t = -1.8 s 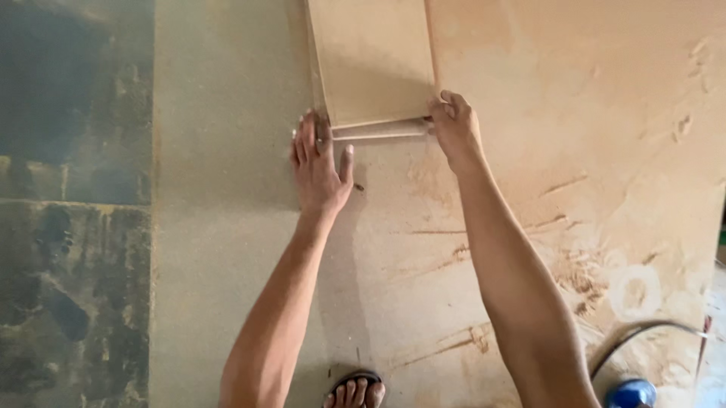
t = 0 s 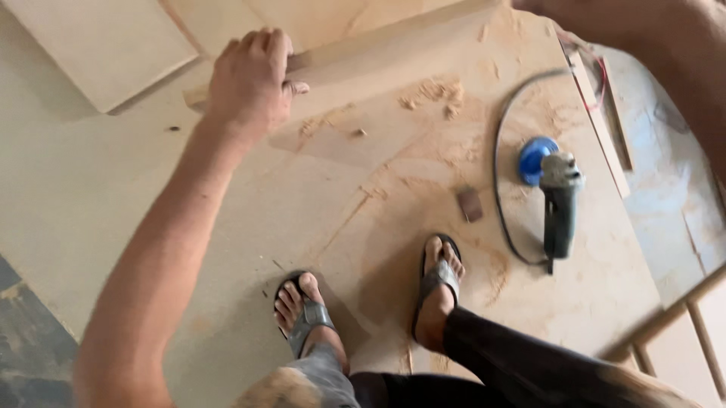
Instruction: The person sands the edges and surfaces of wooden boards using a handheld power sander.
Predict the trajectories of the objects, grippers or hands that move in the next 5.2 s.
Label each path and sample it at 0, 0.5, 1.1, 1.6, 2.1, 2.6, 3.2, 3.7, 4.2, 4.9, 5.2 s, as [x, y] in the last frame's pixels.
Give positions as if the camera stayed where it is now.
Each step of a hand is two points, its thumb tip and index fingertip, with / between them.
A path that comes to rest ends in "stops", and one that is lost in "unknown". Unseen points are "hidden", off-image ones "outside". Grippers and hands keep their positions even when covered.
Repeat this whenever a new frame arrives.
light wooden board: [363, 59] [333, 78] [317, 117] [319, 145] [295, 133] [301, 136] [319, 124] [292, 141] [303, 130] [298, 136] [296, 134]
power sander with blue disc: [558, 190] [566, 164] [585, 121] [561, 65] [467, 131] [346, 132] [232, 177] [324, 116] [418, 61] [373, 94] [429, 51]
left hand: [298, 84]/[273, 48] [290, 109]/[264, 86] [278, 155]/[261, 137] [276, 189]/[258, 165] [234, 180]/[214, 175] [246, 185]/[230, 175] [246, 184]/[238, 183] [244, 187]/[227, 179] stops
right hand: [527, 17]/[543, 3] [547, 188]/[577, 174] [570, 157]/[581, 137] [578, 46]/[558, 45] [488, 124]/[455, 129] [346, 157]/[352, 134] [258, 207]/[262, 158] [337, 153]/[353, 114] [414, 99]/[431, 71] [377, 131]/[395, 93] [424, 88]/[441, 60]

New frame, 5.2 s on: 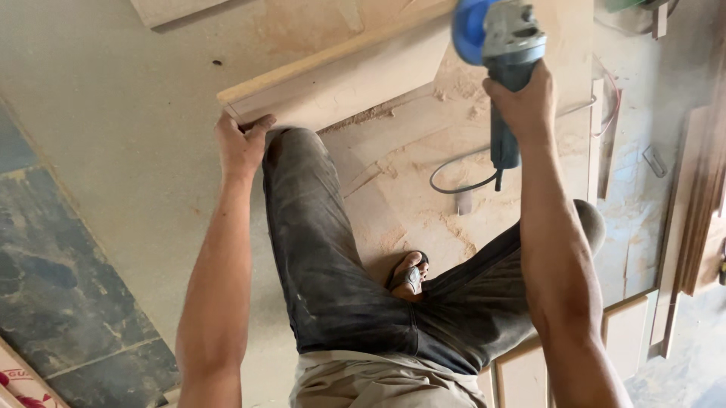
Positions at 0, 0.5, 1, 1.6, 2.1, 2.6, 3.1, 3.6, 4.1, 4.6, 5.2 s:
light wooden board: [340, 77] [332, 81] [343, 77] [351, 67] [323, 81] [349, 64] [325, 78] [349, 64] [325, 78] [323, 83] [336, 76]
power sander with blue disc: [510, 54] [412, 86] [489, 55] [294, 115] [375, 77] [300, 110] [390, 70] [283, 117] [467, 48] [388, 73] [464, 50]
right hand: [485, 84]/[513, 60] [411, 121]/[436, 90] [467, 89]/[495, 55] [314, 150]/[328, 114] [365, 115]/[383, 79] [318, 143]/[337, 106] [379, 105]/[402, 70] [310, 153]/[326, 110] [437, 87]/[461, 54] [388, 114]/[419, 74] [444, 90]/[471, 52]

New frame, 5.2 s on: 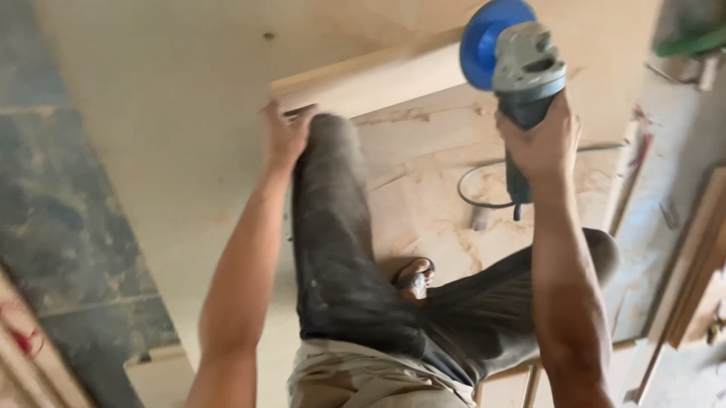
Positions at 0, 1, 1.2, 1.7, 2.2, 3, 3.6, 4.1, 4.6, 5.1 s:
light wooden board: [386, 77] [395, 82] [401, 78] [409, 70] [392, 81] [433, 62] [435, 64] [403, 73] [412, 72] [392, 83]
power sander with blue disc: [528, 79] [577, 74] [598, 71] [352, 105] [486, 76] [406, 91] [415, 93] [617, 57] [349, 107] [479, 83]
left hand: [316, 105]/[288, 91] [319, 109]/[306, 97] [321, 109]/[307, 97] [314, 107]/[306, 97] [320, 104]/[307, 95] [318, 108]/[305, 95] [319, 106]/[307, 96] [322, 106]/[307, 98] [315, 112]/[306, 101] [322, 109]/[305, 104]
right hand: [498, 114]/[534, 83] [544, 106]/[580, 80] [561, 105]/[593, 81] [361, 148]/[390, 108] [474, 119]/[504, 74] [404, 134]/[433, 91] [415, 133]/[444, 90] [580, 97]/[617, 67] [362, 150]/[386, 107] [471, 129]/[499, 84]

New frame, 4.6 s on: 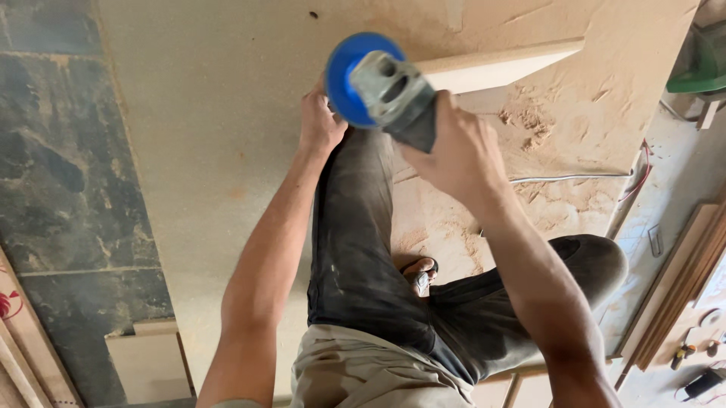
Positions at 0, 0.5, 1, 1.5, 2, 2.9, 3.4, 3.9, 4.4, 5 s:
light wooden board: [456, 73] [437, 81] [449, 78] [461, 76] [444, 84] [462, 74] [442, 79] [431, 76] [436, 69] [441, 69]
power sander with blue disc: [399, 97] [528, 92] [655, 86] [393, 94] [548, 84] [411, 98] [567, 79] [653, 113] [533, 92] [373, 63]
left hand: [350, 99]/[344, 86] [362, 96]/[345, 88] [364, 96]/[346, 87] [352, 105]/[345, 91] [362, 99]/[346, 91] [350, 100]/[343, 94] [359, 97]/[342, 91] [352, 81]/[342, 63] [351, 82]/[344, 61] [352, 83]/[344, 72]
right hand: [406, 143]/[436, 103] [512, 137]/[547, 97] [614, 122]/[646, 98] [403, 140]/[432, 100] [531, 130]/[566, 93] [423, 147]/[446, 106] [558, 129]/[592, 85] [627, 126]/[635, 114] [519, 96]/[512, 93] [374, 103]/[405, 77]

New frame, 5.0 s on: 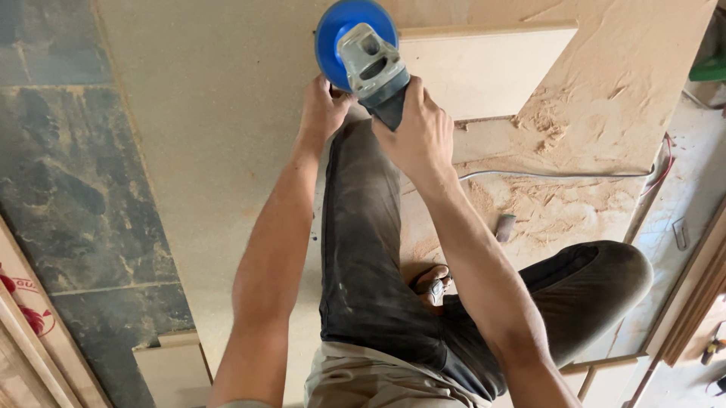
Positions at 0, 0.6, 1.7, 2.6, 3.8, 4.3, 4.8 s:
light wooden board: [448, 73] [439, 74] [468, 67] [423, 77] [406, 88] [430, 72] [446, 74]
power sander with blue disc: [377, 75] [555, 75] [429, 75] [499, 87] [469, 91] [598, 90] [442, 93]
right hand: [379, 116]/[409, 87] [517, 104]/[555, 84] [413, 107]/[447, 85] [475, 113]/[511, 97] [460, 123]/[496, 102] [564, 103]/[598, 90] [441, 131]/[473, 104]

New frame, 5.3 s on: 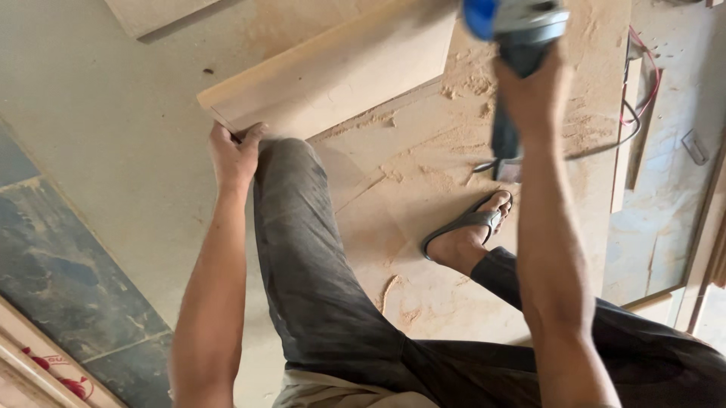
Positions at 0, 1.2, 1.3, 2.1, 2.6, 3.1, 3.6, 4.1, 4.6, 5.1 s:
light wooden board: [335, 70] [366, 58] [369, 53] [349, 64] [374, 57] [351, 71] [351, 66] [363, 58] [353, 72] [358, 78]
power sander with blue disc: [525, 34] [285, 108] [320, 92] [354, 82] [331, 97] [410, 66] [359, 74] [287, 128] [457, 73] [430, 74]
left hand: [264, 126]/[244, 113] [281, 114]/[268, 103] [280, 116]/[265, 101] [283, 115]/[265, 101] [282, 115]/[269, 105] [286, 113]/[269, 101] [284, 112]/[264, 96] [276, 115]/[268, 102] [282, 114]/[265, 99] [287, 119]/[267, 101]
right hand: [493, 66]/[527, 36] [302, 148]/[321, 103] [335, 134]/[362, 94] [360, 133]/[381, 90] [350, 144]/[377, 100] [401, 117]/[428, 69] [361, 126]/[389, 86] [306, 160]/[324, 123] [433, 98]/[454, 69] [409, 97]/[421, 81]

